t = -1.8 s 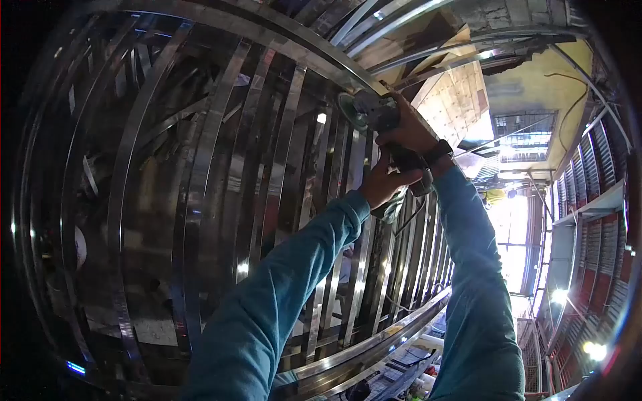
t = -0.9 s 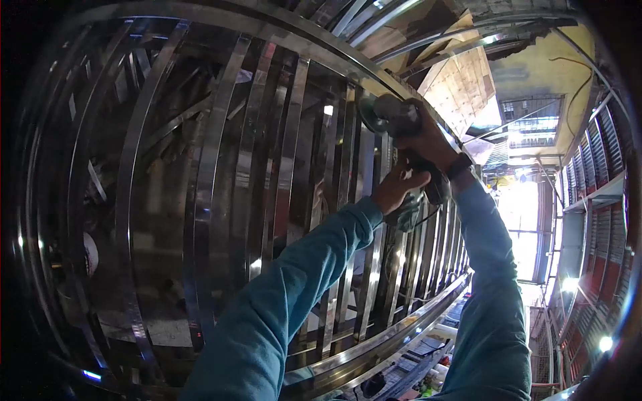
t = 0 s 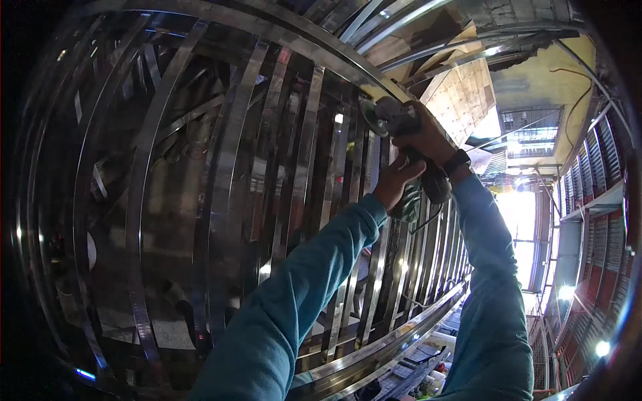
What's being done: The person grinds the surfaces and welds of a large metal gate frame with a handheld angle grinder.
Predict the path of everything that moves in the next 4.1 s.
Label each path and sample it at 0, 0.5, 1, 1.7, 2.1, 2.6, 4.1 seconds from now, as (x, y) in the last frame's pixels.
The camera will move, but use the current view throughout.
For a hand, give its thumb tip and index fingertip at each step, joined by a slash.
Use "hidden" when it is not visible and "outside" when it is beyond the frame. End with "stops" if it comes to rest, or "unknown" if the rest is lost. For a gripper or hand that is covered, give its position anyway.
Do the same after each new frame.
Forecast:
corded angle grinder: (413, 146) (409, 149) (408, 154) (401, 139) (400, 154) (406, 144) (453, 234)
left hand: (422, 162)/(421, 155) (431, 187)/(422, 159) (436, 194)/(411, 152) (427, 167)/(416, 145) (440, 203)/(415, 161) (429, 180)/(414, 151) (432, 284)/(442, 242)
right hand: (397, 141)/(405, 103) (397, 148)/(400, 106) (397, 157)/(399, 112) (389, 137)/(396, 93) (392, 159)/(394, 112) (392, 141)/(402, 101) (450, 213)/(457, 199)

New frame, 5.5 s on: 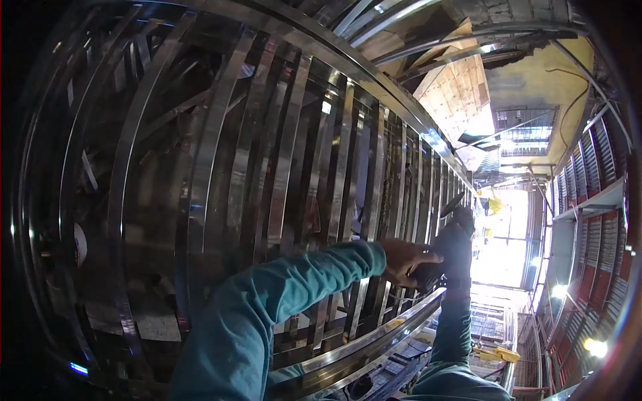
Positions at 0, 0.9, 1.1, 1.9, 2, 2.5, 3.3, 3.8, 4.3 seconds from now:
corded angle grinder: (445, 249) (424, 232) (424, 234) (447, 217) (449, 214) (440, 175) (367, 98) stops
left hand: (413, 291)/(437, 259) (414, 170)/(415, 152) (416, 176)/(418, 160) (414, 267)/(436, 223) (416, 266)/(442, 230) (420, 233)/(430, 201) (429, 172)/(367, 104) (418, 162)/(361, 104) (416, 160)/(366, 103)
right hand: (444, 227)/(451, 222) (413, 225)/(443, 198) (416, 227)/(445, 201) (449, 195)/(455, 183) (450, 191)/(453, 181) (442, 153)/(443, 145) (346, 95)/(356, 44) (338, 92)/(349, 48) (341, 98)/(348, 52)

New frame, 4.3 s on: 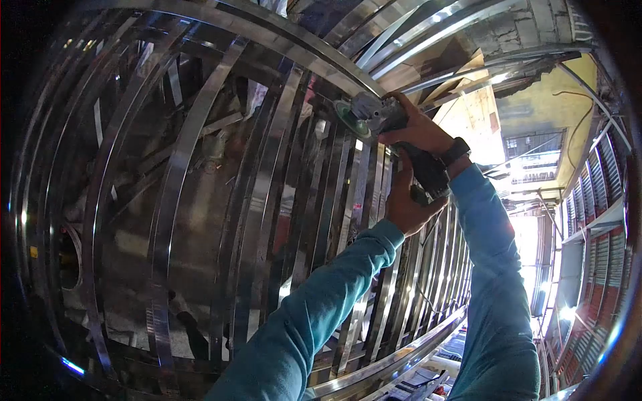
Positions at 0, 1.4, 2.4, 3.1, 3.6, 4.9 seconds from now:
corded angle grinder: (404, 142) (401, 137) (436, 176) (406, 155) (398, 151) (385, 140)
left hand: (443, 198)/(403, 147) (436, 193)/(426, 172) (458, 239)/(440, 189) (441, 200)/(406, 163) (440, 202)/(395, 158) (439, 191)/(386, 149)
right hand: (382, 141)/(385, 96) (377, 135)/(382, 93) (416, 171)/(420, 129) (385, 153)/(392, 106) (377, 152)/(383, 103) (365, 140)/(381, 96)

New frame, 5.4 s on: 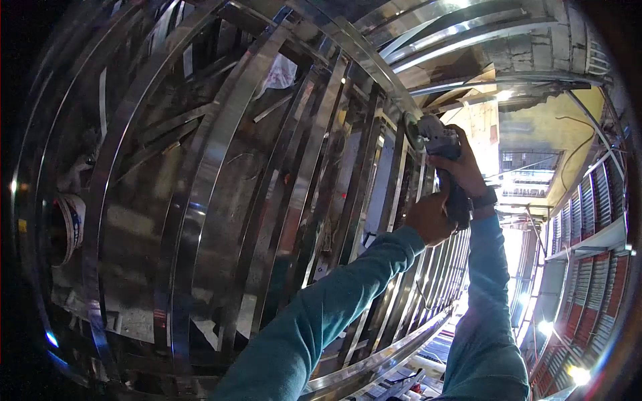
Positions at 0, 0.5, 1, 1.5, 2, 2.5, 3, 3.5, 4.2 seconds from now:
corded angle grinder: (445, 168) (426, 154) (415, 141) (465, 270) (454, 319) (422, 324) (388, 317) (425, 296) (449, 272)
green polishing compound bar: hidden hidden hidden hidden hidden (359, 306) (386, 236) hidden hidden
left hand: (457, 224)/(443, 182) (451, 212)/(421, 163) (445, 195)/(407, 146) (435, 335)/(459, 287) (412, 377)/(444, 345) (395, 330)/(384, 282) (393, 212)/(398, 206) (409, 339)/(420, 298) (411, 324)/(435, 293)
right hand: (432, 162)/(444, 126) (409, 150)/(425, 109) (397, 135)/(417, 98) (477, 249)/(469, 243) (476, 295)/(463, 290) (447, 300)/(451, 283) (379, 298)/(422, 260) (439, 270)/(447, 258) (467, 247)/(459, 250)

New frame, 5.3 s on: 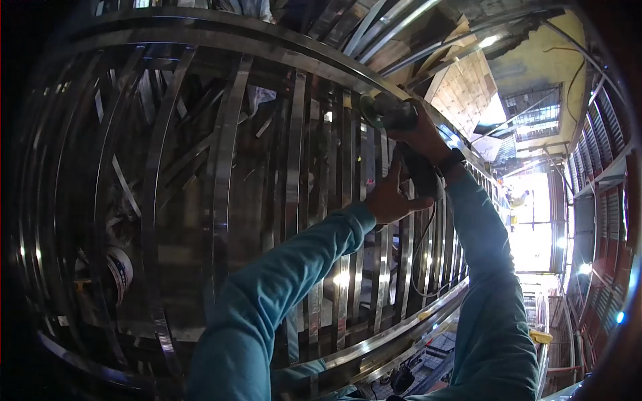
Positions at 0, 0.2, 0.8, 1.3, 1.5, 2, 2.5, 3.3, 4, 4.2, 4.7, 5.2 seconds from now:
corded angle grinder: (407, 142) (397, 128) (384, 122) (410, 139) (415, 154) (388, 133) (393, 141) (398, 137) (399, 129) stops
left hand: (430, 205)/(398, 147) (424, 186)/(392, 135) (413, 171)/(387, 129) (423, 194)/(410, 145) (430, 214)/(417, 162) (417, 183)/(390, 138) (420, 195)/(400, 150) (417, 189)/(409, 148) (417, 175)/(410, 135) (414, 167)/(405, 129) (415, 167)/(400, 131) (415, 169)/(399, 136)
right hand: (391, 132)/(406, 99) (377, 123)/(384, 83) (359, 116)/(370, 75) (390, 126)/(404, 90) (397, 142)/(408, 114) (370, 127)/(386, 92) (373, 138)/(383, 95) (376, 133)/(389, 91) (379, 121)/(384, 95) (378, 117)/(385, 91) stops

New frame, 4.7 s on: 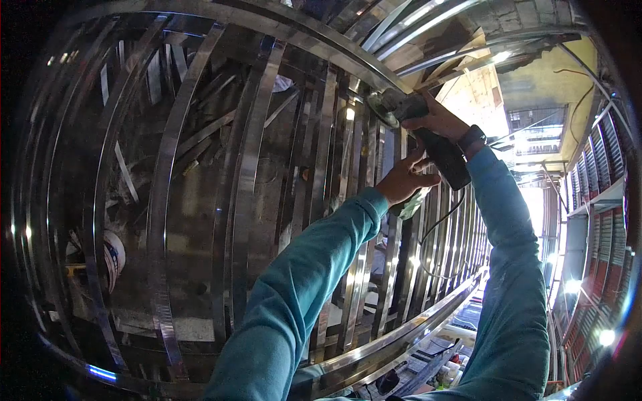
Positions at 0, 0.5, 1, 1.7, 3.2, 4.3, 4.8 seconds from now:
corded angle grinder: (426, 135) (428, 137) (416, 142) (393, 114) (393, 114) (453, 240) (449, 254)
green polishing compound bar: (410, 204) (412, 204) (393, 222) (373, 191) (376, 181) hidden hidden
left hand: (441, 178)/(426, 139) (442, 181)/(424, 144) (430, 203)/(415, 151) (408, 164)/(395, 126) (399, 157)/(396, 149) (428, 301)/(452, 262) (418, 303)/(448, 275)
right hand: (405, 125)/(410, 97) (405, 126)/(411, 96) (397, 133)/(406, 92) (364, 104)/(375, 67) (369, 100)/(371, 66) (467, 212)/(461, 207) (459, 222)/(458, 213)

